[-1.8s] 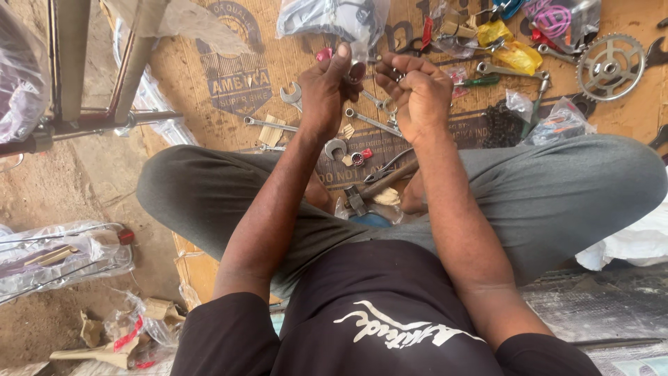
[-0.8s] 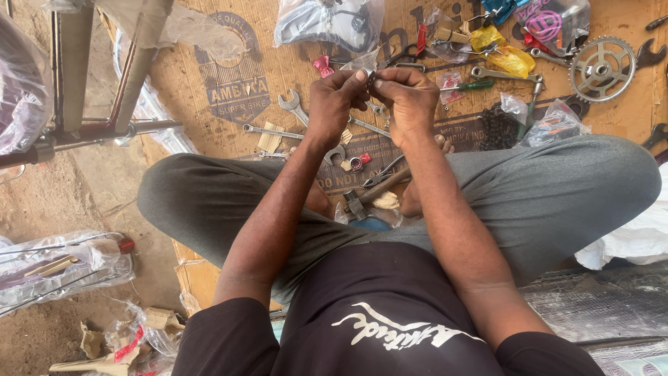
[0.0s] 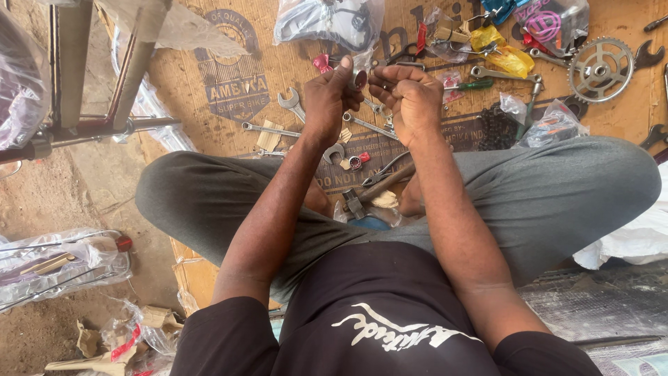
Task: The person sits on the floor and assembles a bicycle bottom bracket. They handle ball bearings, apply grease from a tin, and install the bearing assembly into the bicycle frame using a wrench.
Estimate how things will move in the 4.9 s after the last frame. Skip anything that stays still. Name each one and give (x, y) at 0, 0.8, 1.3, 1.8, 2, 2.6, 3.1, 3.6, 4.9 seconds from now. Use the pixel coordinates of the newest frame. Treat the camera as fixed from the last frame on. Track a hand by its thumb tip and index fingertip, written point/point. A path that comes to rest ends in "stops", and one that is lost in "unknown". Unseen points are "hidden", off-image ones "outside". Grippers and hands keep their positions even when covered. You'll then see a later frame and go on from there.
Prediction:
metal bottom bracket bearing cup: (360, 78) (362, 78) (366, 81) (310, 53) (307, 52) (311, 52) (368, 57) (418, 80) (595, 84)
left hand: (346, 61)/(358, 82) (354, 69)/(361, 80) (357, 74)/(364, 86) (290, 43)/(310, 56) (280, 40)/(302, 47) (282, 39)/(311, 40) (353, 44)/(366, 53) (412, 66)/(415, 80) (589, 59)/(601, 73)
right hand: (393, 87)/(385, 70) (386, 86)/(380, 75) (371, 84)/(375, 77) (320, 103)/(316, 95) (309, 103)/(307, 93) (328, 92)/(322, 85) (379, 59)/(378, 58) (427, 81)/(427, 82) unknown

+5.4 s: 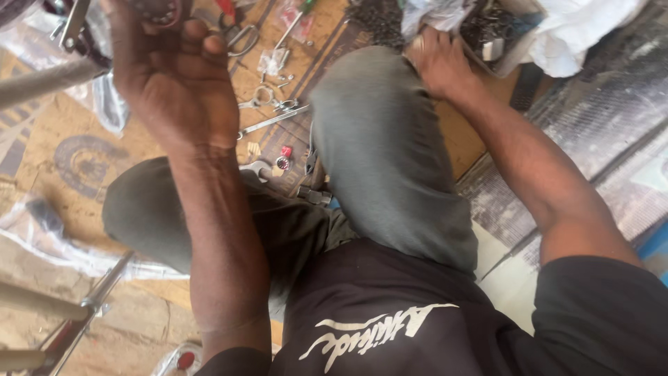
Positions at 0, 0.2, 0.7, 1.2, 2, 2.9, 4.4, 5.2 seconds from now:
metal bottom bracket bearing cup: (159, 10) (207, 59) (279, 132) (320, 173) (323, 168) (335, 171) (220, 161) (229, 122)
small round tin: hidden hidden (267, 255) (323, 250) (333, 250) (339, 257) (307, 185) (303, 117)
round tan tin lid: hidden hidden (259, 244) (309, 260) (326, 259) (329, 268) (306, 171) (347, 87)
left hand: (116, 17)/outside (97, 29)/(124, 10) (250, 159)/(261, 154) (309, 167)/(322, 170) (313, 165)/(328, 165) (323, 163)/(335, 169) (205, 165)/(221, 155) (204, 120)/(228, 117)

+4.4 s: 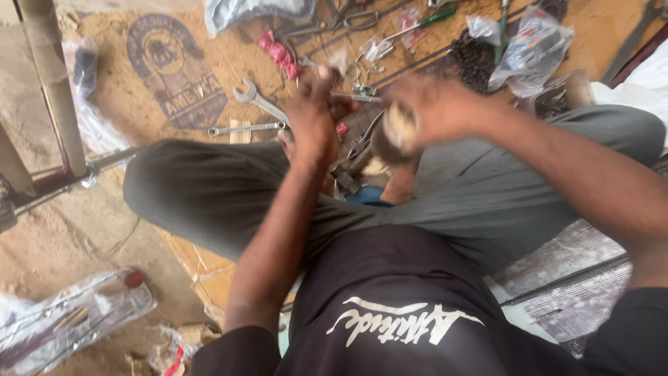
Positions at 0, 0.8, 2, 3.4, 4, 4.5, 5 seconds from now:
metal bottom bracket bearing cup: (334, 78) (355, 53) (347, 59) hidden hidden (391, 35) (377, 55)
small round tin: (394, 137) (414, 83) stops
round tan tin lid: (402, 123) (473, 69) stops
left hand: (326, 72)/(334, 75) (340, 39)/(353, 50) (321, 41)/(346, 48) (417, 71)/(405, 79) (394, 61)/(389, 71) (375, 12)/(396, 28) (366, 36)/(378, 47)
right hand: (409, 148)/(387, 99) (430, 46)/(425, 42) (403, 110)/(403, 110) (390, 121)/(390, 110) (405, 110)/(403, 109) (427, 70)/(426, 60) (443, 62)/(428, 43)

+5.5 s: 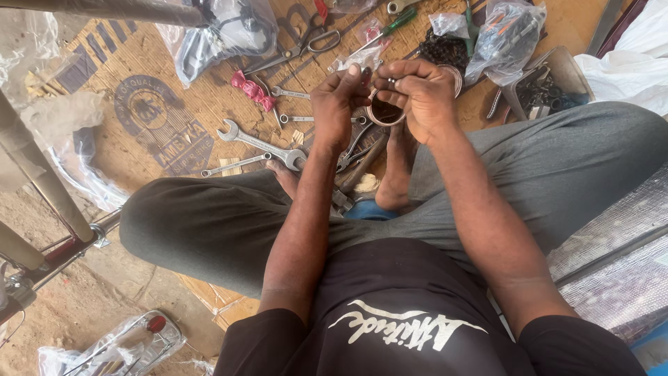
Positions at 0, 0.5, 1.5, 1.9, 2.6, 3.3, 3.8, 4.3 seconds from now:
metal bottom bracket bearing cup: (365, 80) (372, 78) (356, 97) (348, 98) (344, 107) (335, 106) (349, 100) (322, 116)
small round tin: (386, 110) (386, 110) (386, 110) (386, 110) (386, 110) (381, 109) (423, 109) (465, 109)
round tan tin lid: (451, 80) (451, 80) (451, 80) (451, 80) (398, 90) (387, 103) (425, 106) (465, 109)
small steel ball bearings: (391, 80) (378, 78) hidden hidden hidden hidden hidden hidden
left hand: (353, 68)/(364, 75) (358, 71)/(370, 76) (336, 66)/(350, 62) (332, 70)/(345, 70) (332, 80)/(340, 80) (317, 83)/(330, 87) (333, 78)/(343, 76) (302, 97)/(317, 96)
right hand: (398, 82)/(392, 69) (386, 77)/(390, 70) (427, 96)/(437, 53) (428, 80)/(436, 55) (395, 104)/(409, 83) (365, 120)/(373, 84) (438, 101)/(459, 61) (326, 115)/(319, 108)

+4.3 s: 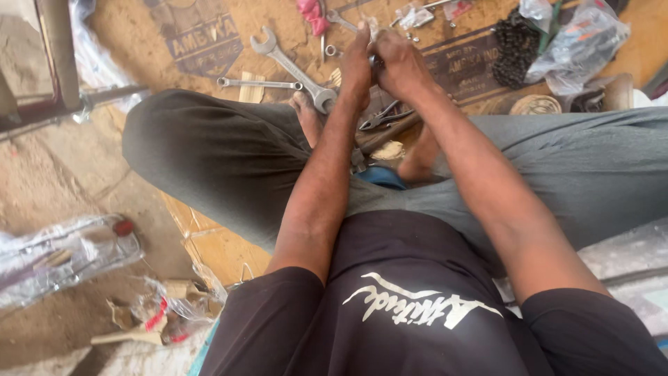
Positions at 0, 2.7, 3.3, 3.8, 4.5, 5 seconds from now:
metal bottom bracket bearing cup: (374, 61) outside outside outside outside outside
left hand: (361, 31)/(373, 39) outside outside outside outside outside
right hand: (381, 61)/(377, 51) outside outside unknown

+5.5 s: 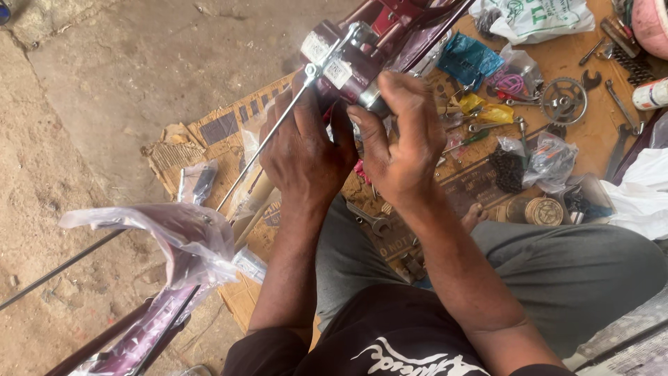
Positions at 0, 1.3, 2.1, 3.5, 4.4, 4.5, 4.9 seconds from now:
left hand: (331, 99)/(305, 69) (343, 101)/(308, 71) stops
right hand: (357, 107)/(383, 79) (368, 98)/(370, 95) (365, 108)/(388, 73) (363, 104)/(376, 84) (369, 109)/(388, 79) (368, 109)/(388, 79) (362, 104)/(396, 70)

